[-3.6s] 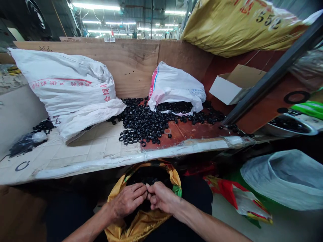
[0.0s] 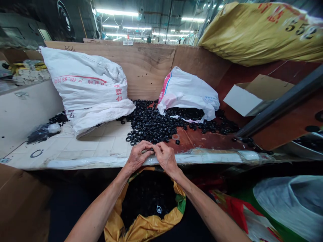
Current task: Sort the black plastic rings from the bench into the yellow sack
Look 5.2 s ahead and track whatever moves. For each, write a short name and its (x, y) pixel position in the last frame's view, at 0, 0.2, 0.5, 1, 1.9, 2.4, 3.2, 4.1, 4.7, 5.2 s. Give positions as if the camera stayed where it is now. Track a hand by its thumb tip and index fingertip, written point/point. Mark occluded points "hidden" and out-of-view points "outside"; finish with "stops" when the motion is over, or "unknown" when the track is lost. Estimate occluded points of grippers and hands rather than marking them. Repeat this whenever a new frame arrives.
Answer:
black plastic ring: (152, 149) (152, 148) (152, 147) (153, 147) (155, 151) (147, 168) (151, 178) hidden hidden hidden
left hand: (153, 151)/(154, 150) (153, 151)/(152, 149) (153, 151)/(152, 146) (153, 151)/(151, 147) (153, 153)/(154, 151) (146, 171)/(147, 167) (147, 180)/(151, 177) (149, 153)/(148, 146) (150, 156)/(151, 151) (150, 157)/(151, 153)
right hand: (154, 145)/(154, 150) (154, 143)/(153, 149) (156, 148)/(152, 147) (156, 149)/(154, 145) (156, 154)/(154, 152) (151, 168)/(149, 170) (153, 171)/(154, 177) (154, 152)/(151, 146) (154, 153)/(152, 152) (154, 155)/(151, 153)

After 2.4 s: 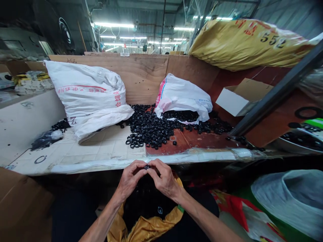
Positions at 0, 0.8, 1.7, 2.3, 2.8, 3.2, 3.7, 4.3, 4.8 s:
black plastic ring: (147, 167) (150, 178) hidden hidden hidden hidden hidden hidden hidden
left hand: (146, 170)/(147, 167) (147, 180)/(151, 177) (149, 154)/(147, 148) (149, 157)/(150, 152) stops
right hand: (150, 167)/(149, 169) (153, 170)/(153, 176) (153, 153)/(150, 148) (152, 154)/(151, 153) stops

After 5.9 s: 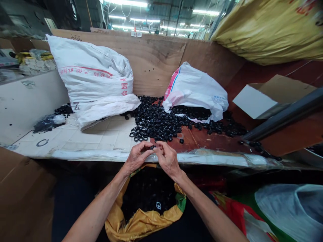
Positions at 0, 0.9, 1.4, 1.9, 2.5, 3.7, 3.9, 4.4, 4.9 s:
black plastic ring: (153, 147) (151, 157) hidden hidden hidden hidden hidden hidden hidden
left hand: (153, 151)/(154, 147) (148, 163)/(151, 159) (146, 142)/(146, 139) (150, 143)/(149, 138) (150, 145)/(150, 140) (148, 144)/(149, 140) (149, 144)/(150, 140) (149, 148)/(150, 144) (144, 160)/(144, 158)
right hand: (155, 148)/(154, 149) (154, 160)/(154, 161) (156, 143)/(154, 141) (155, 144)/(152, 141) (154, 143)/(152, 141) (152, 143)/(150, 143) (152, 144)/(153, 149) (153, 148)/(152, 147) (155, 153)/(156, 154)

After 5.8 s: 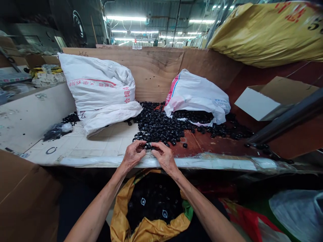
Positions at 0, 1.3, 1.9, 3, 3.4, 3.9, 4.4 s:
black plastic ring: (148, 147) (147, 149) (147, 149) (148, 149) (147, 149) (145, 147) (147, 153)
left hand: (145, 151)/(146, 144) (147, 153)/(147, 147) (147, 153)/(147, 148) (147, 154)/(146, 148) (147, 152)/(146, 148) (146, 151)/(145, 147) (146, 156)/(146, 152)
right hand: (153, 151)/(151, 146) (151, 151)/(148, 149) (151, 150)/(148, 149) (150, 150)/(148, 148) (150, 150)/(148, 151) (148, 150)/(148, 155) (149, 155)/(148, 154)

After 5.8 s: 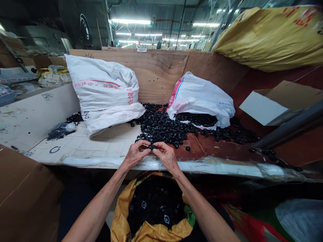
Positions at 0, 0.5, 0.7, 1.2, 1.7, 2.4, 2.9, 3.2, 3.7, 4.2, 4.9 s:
black plastic ring: (151, 147) (152, 149) (152, 148) (151, 148) (151, 149) (148, 165) (151, 175) hidden hidden hidden hidden
left hand: (150, 150)/(150, 146) (151, 152)/(153, 148) (151, 151)/(152, 147) (151, 151)/(152, 148) (151, 153)/(152, 149) (148, 169)/(148, 165) (146, 180)/(153, 174) (138, 149)/(137, 144) (145, 151)/(147, 146) (148, 153)/(149, 148) (147, 154)/(148, 150)
right hand: (154, 149)/(153, 146) (155, 146)/(152, 152) (153, 148)/(152, 147) (155, 149)/(151, 150) (154, 150)/(153, 151) (152, 167)/(150, 169) (152, 173)/(154, 180) (161, 154)/(161, 151) (159, 151)/(155, 149) (150, 152)/(148, 149) (151, 151)/(149, 150)

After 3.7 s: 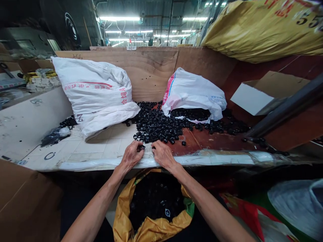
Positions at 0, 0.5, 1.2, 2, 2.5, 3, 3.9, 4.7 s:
black plastic ring: (141, 148) (144, 148) (144, 149) (145, 148) (145, 156) hidden hidden hidden
left hand: (141, 150)/(143, 145) (145, 152)/(145, 147) (144, 152)/(144, 149) (144, 152)/(145, 148) (144, 159)/(146, 155) (143, 152)/(143, 148) (145, 151)/(147, 146) (147, 152)/(148, 147)
right hand: (155, 149)/(152, 147) (147, 150)/(145, 148) (147, 149)/(145, 149) (147, 148)/(148, 154) (148, 154)/(147, 157) (158, 146)/(157, 147) (151, 150)/(148, 145) (150, 150)/(149, 147)

